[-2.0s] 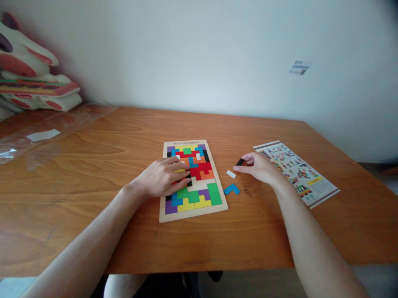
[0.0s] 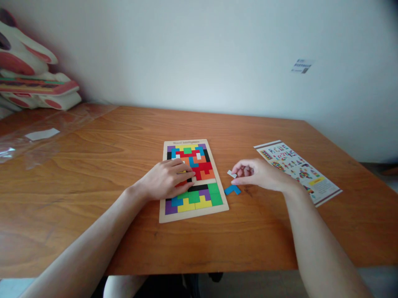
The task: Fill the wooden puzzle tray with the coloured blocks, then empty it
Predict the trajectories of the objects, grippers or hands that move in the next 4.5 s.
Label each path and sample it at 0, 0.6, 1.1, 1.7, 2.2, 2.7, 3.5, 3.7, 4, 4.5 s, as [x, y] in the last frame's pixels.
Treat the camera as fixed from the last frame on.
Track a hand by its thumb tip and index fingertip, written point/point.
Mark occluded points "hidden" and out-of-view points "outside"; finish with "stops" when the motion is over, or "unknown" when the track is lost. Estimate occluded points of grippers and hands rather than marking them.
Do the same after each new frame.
blue L-shaped block: [233, 189] [235, 186] [233, 186] [227, 186] [202, 170] [200, 173] [200, 179] [199, 180] stops
left hand: [193, 182]/[195, 178] [183, 164]/[187, 160] [173, 158]/[176, 150] [178, 160]/[181, 156] [203, 187]/[204, 177] [199, 172]/[197, 169] [197, 178]/[201, 177] [196, 175]/[199, 173] [193, 175]/[194, 166] [194, 176]/[194, 166]
right hand: [233, 184]/[233, 177] [233, 185]/[233, 181] [236, 194]/[236, 185] [231, 194]/[231, 186] [205, 177]/[201, 171] [206, 176]/[202, 174] [204, 183]/[202, 174] [206, 186]/[203, 182] [204, 186]/[199, 187] [213, 174]/[208, 172]

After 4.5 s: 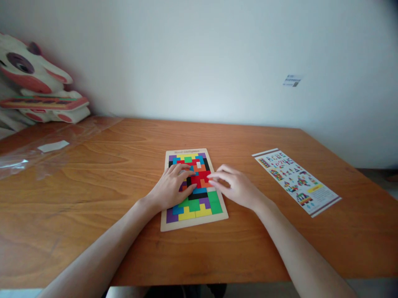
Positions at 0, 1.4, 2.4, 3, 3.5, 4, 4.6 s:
left hand: [195, 185]/[195, 175] [179, 165]/[181, 164] [142, 196]/[141, 181] [141, 200]/[141, 185] [163, 200]/[169, 187] [172, 163]/[176, 159] [164, 156]/[171, 156]
right hand: [213, 182]/[208, 181] [209, 189]/[213, 185] [227, 192]/[231, 178] [227, 197]/[231, 182] [226, 191]/[219, 183] [226, 158]/[222, 159] [227, 160]/[223, 164]

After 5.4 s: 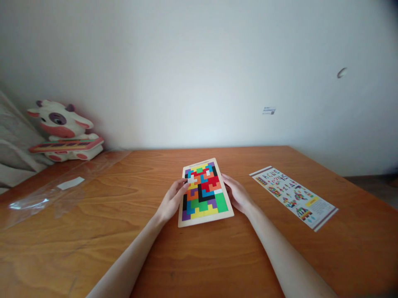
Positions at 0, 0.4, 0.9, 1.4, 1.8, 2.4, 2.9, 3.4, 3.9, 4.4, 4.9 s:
wooden puzzle tray: [203, 191] [199, 185] [193, 184] [165, 196] [165, 188] [209, 183] [208, 188] [211, 189] [211, 189] [211, 189] [205, 192]
black bar block: [207, 198] [201, 190] [193, 190] hidden hidden hidden hidden hidden hidden hidden hidden
blue L-shaped block: [207, 194] [200, 186] [192, 185] hidden hidden hidden hidden hidden hidden hidden hidden
small white block: [218, 191] [211, 180] [203, 176] hidden hidden hidden hidden hidden hidden hidden hidden
bunch of coloured blocks: [203, 191] [198, 185] [191, 184] [162, 195] [145, 201] [165, 199] [157, 194] stops
printed instruction sheet: [292, 196] [292, 196] [292, 196] [292, 196] [292, 196] [292, 196] [292, 196] [292, 196] [289, 195] [280, 197] [277, 197]
left hand: [188, 184]/[188, 180] [190, 186]/[186, 175] [174, 177]/[178, 169] [139, 171]/[147, 172] [138, 173]/[144, 173] [178, 196]/[173, 181] [184, 197]/[181, 180] [180, 195]/[182, 185] [181, 194]/[182, 184] [187, 197]/[193, 190] [200, 211]/[204, 196]
right hand: [221, 177]/[214, 174] [232, 178]/[216, 170] [198, 189]/[210, 168] [135, 220]/[136, 200] [138, 199]/[145, 180] [228, 188]/[229, 179] [208, 210]/[206, 192] [201, 207]/[203, 189] [249, 191]/[264, 188] [238, 190]/[250, 186] [208, 193]/[205, 189]

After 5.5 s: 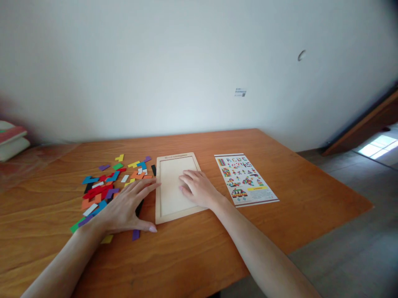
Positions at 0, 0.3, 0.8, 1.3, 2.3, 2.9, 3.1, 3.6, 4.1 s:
wooden puzzle tray: [180, 185] [179, 189] [179, 191] [179, 191] [178, 191] [190, 179] [191, 181] [189, 190] [175, 189]
bunch of coloured blocks: [114, 192] [114, 192] [115, 193] [114, 198] [110, 196] [106, 195] [101, 194] [93, 200] [93, 200]
left hand: [153, 227]/[160, 184] [148, 230]/[153, 191] [140, 242]/[138, 211] [133, 193]/[132, 180] [137, 193]/[140, 182] [145, 198]/[148, 185] [141, 196]/[143, 184] [149, 215]/[154, 191] [151, 218]/[157, 196]
right hand: [181, 187]/[179, 182] [178, 191]/[177, 184] [175, 199]/[175, 184] [176, 197]/[175, 185] [168, 194]/[179, 177] [171, 198]/[174, 182] [190, 203]/[179, 187] [206, 215]/[179, 207] [180, 220]/[160, 203]

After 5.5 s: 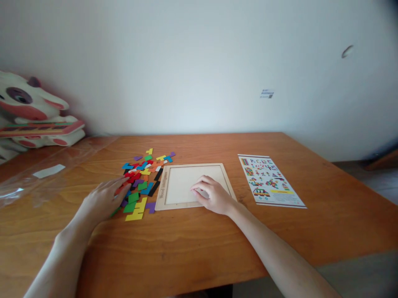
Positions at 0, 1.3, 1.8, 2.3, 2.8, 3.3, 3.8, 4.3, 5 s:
red T-shaped block: hidden [125, 173] [180, 187] [173, 191] [175, 192] [175, 191] [174, 181] [178, 181] [179, 189]
left hand: [128, 187]/[129, 180] [129, 173]/[130, 169] [181, 187]/[182, 188] [173, 190]/[171, 193] [177, 198]/[176, 193] [176, 193]/[180, 190] [174, 180]/[174, 177] [173, 179]/[172, 177] [164, 180]/[167, 179]
right hand: [195, 193]/[190, 194] [194, 194]/[190, 194] [195, 190]/[190, 187] [194, 194]/[190, 193] [194, 194]/[190, 192] [194, 193]/[189, 191] [175, 177]/[175, 178] [176, 179]/[178, 177] [180, 189]/[179, 186]

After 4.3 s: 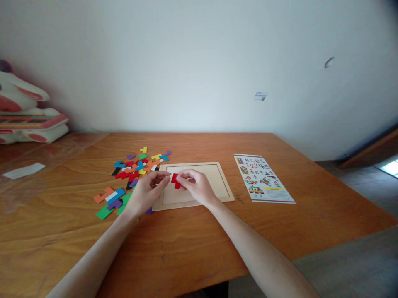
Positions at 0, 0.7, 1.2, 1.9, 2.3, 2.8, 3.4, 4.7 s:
wooden puzzle tray: [192, 184] [192, 184] [192, 184] [192, 184] [198, 186] [204, 186] stops
red T-shaped block: [177, 180] [177, 189] [172, 187] [181, 178] [190, 174] [195, 172] [177, 188] [176, 190]
left hand: [172, 178]/[169, 176] [162, 180]/[164, 178] [160, 182]/[164, 181] [164, 183]/[166, 180] [159, 182]/[165, 177] [166, 186]/[172, 180] [173, 190]/[175, 182] [172, 192]/[178, 182]
right hand: [175, 178]/[177, 177] [178, 189]/[177, 185] [173, 188]/[171, 188] [179, 184]/[179, 180] [187, 177]/[187, 174] [193, 174]/[191, 171] [175, 192]/[174, 187] [174, 195]/[172, 190]

